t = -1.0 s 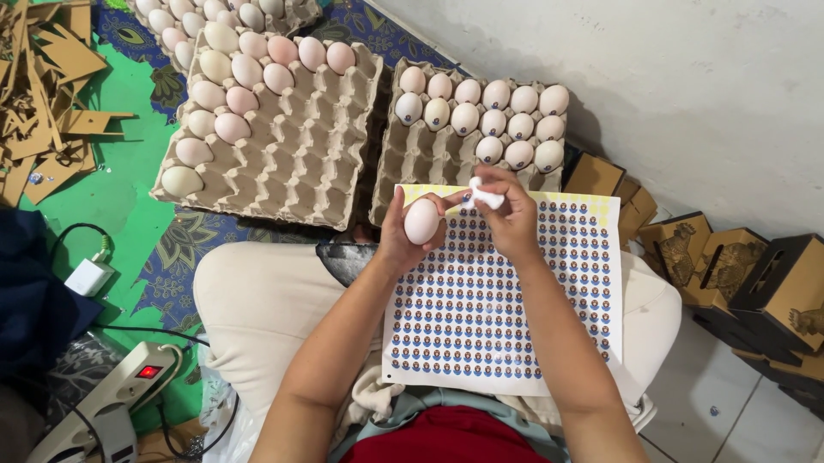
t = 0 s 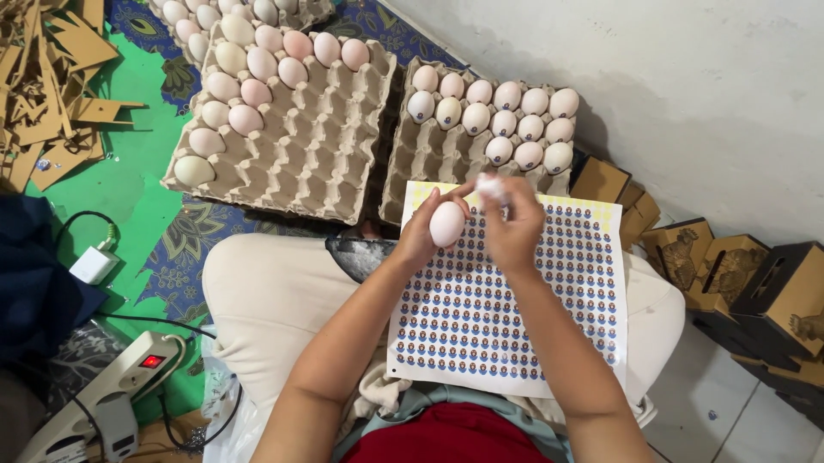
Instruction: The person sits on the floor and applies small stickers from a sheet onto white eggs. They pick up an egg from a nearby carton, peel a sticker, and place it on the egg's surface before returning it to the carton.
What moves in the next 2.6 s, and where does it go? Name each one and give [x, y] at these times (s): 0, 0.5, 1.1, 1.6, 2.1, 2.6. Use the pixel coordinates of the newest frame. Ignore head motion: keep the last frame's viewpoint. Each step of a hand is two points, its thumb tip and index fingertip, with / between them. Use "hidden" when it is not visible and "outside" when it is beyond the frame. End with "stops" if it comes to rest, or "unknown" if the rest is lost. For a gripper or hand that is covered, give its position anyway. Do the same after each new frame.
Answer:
white egg: [447, 224] [436, 219] [446, 225] [438, 220] [427, 214] [439, 221]
crumpled white tissue: [491, 188] [505, 216] [495, 219] [493, 221] [490, 223] [510, 210]
left hand: [435, 185]/[470, 214] [417, 182]/[457, 212] [426, 187]/[468, 218] [416, 182]/[459, 214] [402, 177]/[445, 205] [415, 182]/[460, 216]
right hand: [488, 188]/[485, 186] [508, 194]/[496, 198] [490, 186]/[483, 196] [481, 194]/[480, 203] [499, 192]/[487, 218] [487, 191]/[492, 178]

